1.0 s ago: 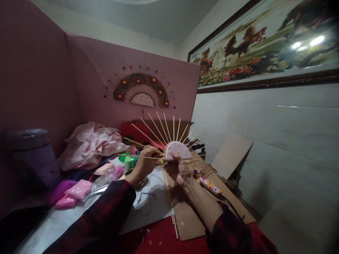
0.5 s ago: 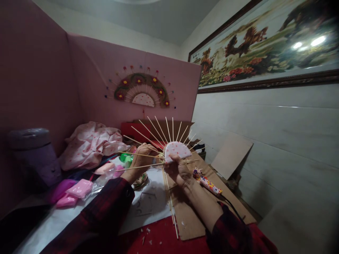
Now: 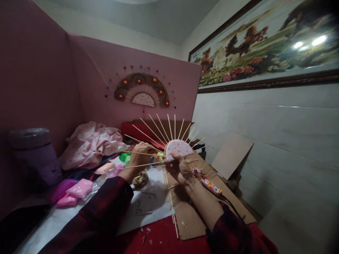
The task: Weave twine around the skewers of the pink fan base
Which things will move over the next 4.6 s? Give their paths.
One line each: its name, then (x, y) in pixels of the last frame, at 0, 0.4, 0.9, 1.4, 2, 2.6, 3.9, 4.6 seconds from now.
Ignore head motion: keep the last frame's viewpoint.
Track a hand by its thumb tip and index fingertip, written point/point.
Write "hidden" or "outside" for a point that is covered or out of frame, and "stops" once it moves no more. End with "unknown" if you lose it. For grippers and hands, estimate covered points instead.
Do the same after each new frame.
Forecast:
ball of jute twine: (139, 181) (135, 179) (130, 180) (132, 173) (132, 172) hidden hidden hidden
left hand: (154, 150)/(156, 153) (143, 144)/(144, 146) (135, 137)/(137, 139) (132, 139)/(135, 140) (155, 167)/(162, 170) (164, 157)/(165, 154) (163, 155)/(163, 157) (162, 155)/(162, 154)
right hand: (181, 157)/(174, 159) (178, 148)/(172, 147) (177, 148)/(172, 147) (176, 153)/(176, 157) (172, 154)/(171, 154) (200, 180)/(192, 177) (170, 153)/(166, 154) (189, 173)/(183, 168)

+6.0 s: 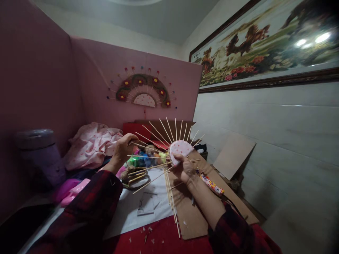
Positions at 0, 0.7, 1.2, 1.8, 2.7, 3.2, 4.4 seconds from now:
ball of jute twine: (126, 176) hidden hidden (129, 167) hidden hidden hidden
left hand: (137, 140)/(138, 141) (136, 137)/(135, 138) (141, 146)/(141, 148) (163, 159)/(163, 158) (166, 153)/(163, 154) (160, 148)/(163, 145) (152, 146)/(154, 148)

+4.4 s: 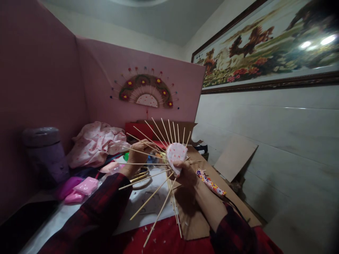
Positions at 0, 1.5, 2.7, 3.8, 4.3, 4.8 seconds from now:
pink semicircular fan base with skewers: hidden (176, 158) (194, 151) (143, 181) stops
left hand: (155, 146)/(156, 148) (152, 158)/(155, 159) (168, 166)/(174, 162) (145, 170)/(146, 168) (141, 169)/(145, 168) (140, 166)/(143, 165)

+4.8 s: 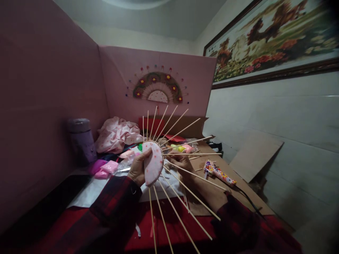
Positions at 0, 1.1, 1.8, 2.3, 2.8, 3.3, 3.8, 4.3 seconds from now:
pink semicircular fan base with skewers: (153, 162) (144, 155) (136, 151) (137, 149) (141, 153) (143, 152) (138, 151) (137, 149)
ball of jute twine: hidden (180, 166) hidden hidden hidden hidden (185, 158) (189, 156)
left hand: (152, 150)/(154, 150) (146, 149)/(148, 146) (136, 144)/(136, 142) (133, 140)/(136, 139) (142, 147)/(143, 141) (142, 146)/(145, 142) (138, 145)/(142, 142) (137, 144)/(141, 142)

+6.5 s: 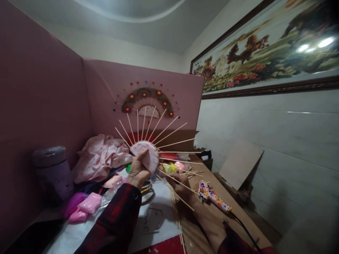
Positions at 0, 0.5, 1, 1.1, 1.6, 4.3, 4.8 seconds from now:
pink semicircular fan base with skewers: (147, 155) (147, 152) (132, 143) (126, 141) (143, 148) (158, 160) (159, 157)
left hand: (148, 151)/(149, 148) (152, 153)/(154, 150) (136, 139)/(139, 136) (132, 137)/(135, 133) (149, 146)/(150, 143) (159, 152)/(163, 153) (162, 156)/(165, 152)

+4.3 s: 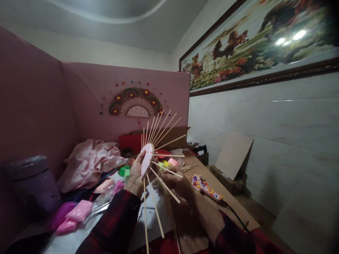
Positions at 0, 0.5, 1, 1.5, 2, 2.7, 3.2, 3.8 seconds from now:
pink semicircular fan base with skewers: (147, 159) (148, 156) (143, 152) (128, 147) (122, 146) (129, 150) (136, 151) (134, 149)
left hand: (148, 151)/(152, 151) (151, 154)/(153, 150) (146, 150)/(149, 148) (135, 146)/(136, 143) (129, 145)/(132, 142) (130, 144)/(135, 142) (136, 146)/(142, 145) (141, 148)/(142, 142)

